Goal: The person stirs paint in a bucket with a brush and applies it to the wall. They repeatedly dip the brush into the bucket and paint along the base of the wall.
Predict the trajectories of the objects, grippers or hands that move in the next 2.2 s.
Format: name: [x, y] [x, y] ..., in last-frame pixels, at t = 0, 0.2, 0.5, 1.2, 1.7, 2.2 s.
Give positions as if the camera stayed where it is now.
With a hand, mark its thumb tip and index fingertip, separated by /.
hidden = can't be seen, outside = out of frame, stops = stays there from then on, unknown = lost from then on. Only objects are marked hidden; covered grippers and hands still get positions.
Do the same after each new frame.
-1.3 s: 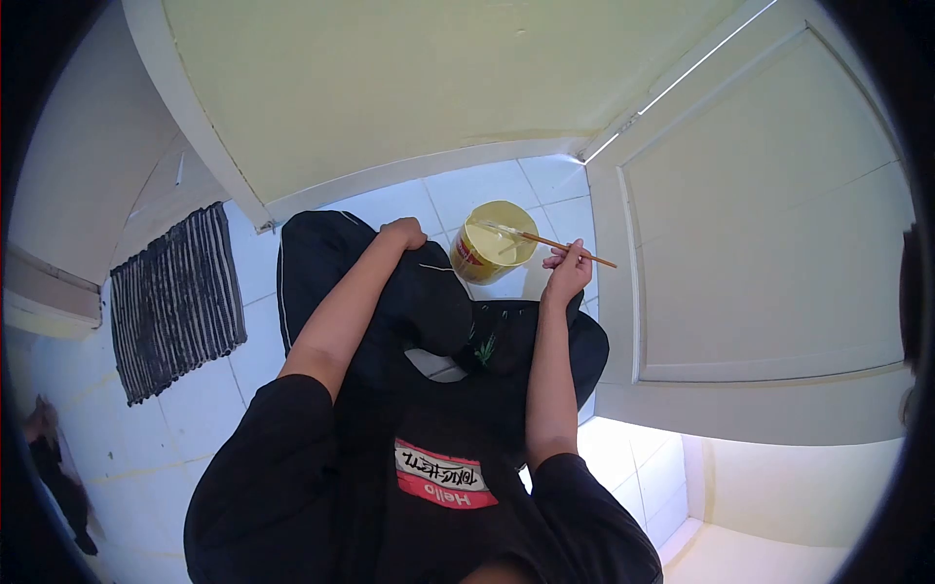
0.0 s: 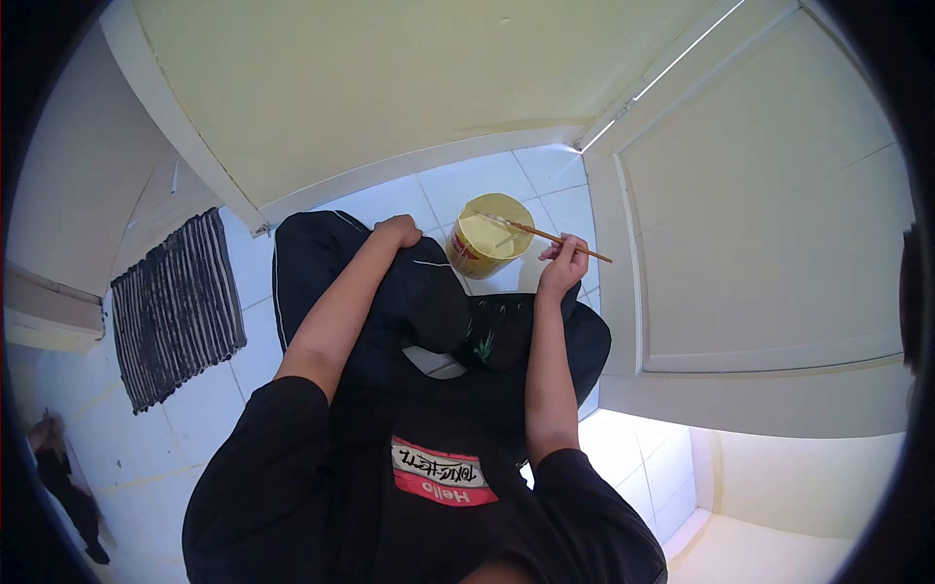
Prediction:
wooden-handled paintbrush: [545, 235] [553, 239] [554, 228] [542, 175] stops
left hand: [418, 234]/[407, 230] [419, 234]/[408, 229] [427, 237]/[415, 231] [433, 229]/[421, 232] [443, 221]/[431, 227] [438, 219]/[427, 228]
right hand: [574, 237]/[563, 238] [593, 247]/[579, 247] [594, 247]/[583, 244] [565, 181]/[560, 186] [558, 187]/[551, 188] [553, 180]/[547, 180]

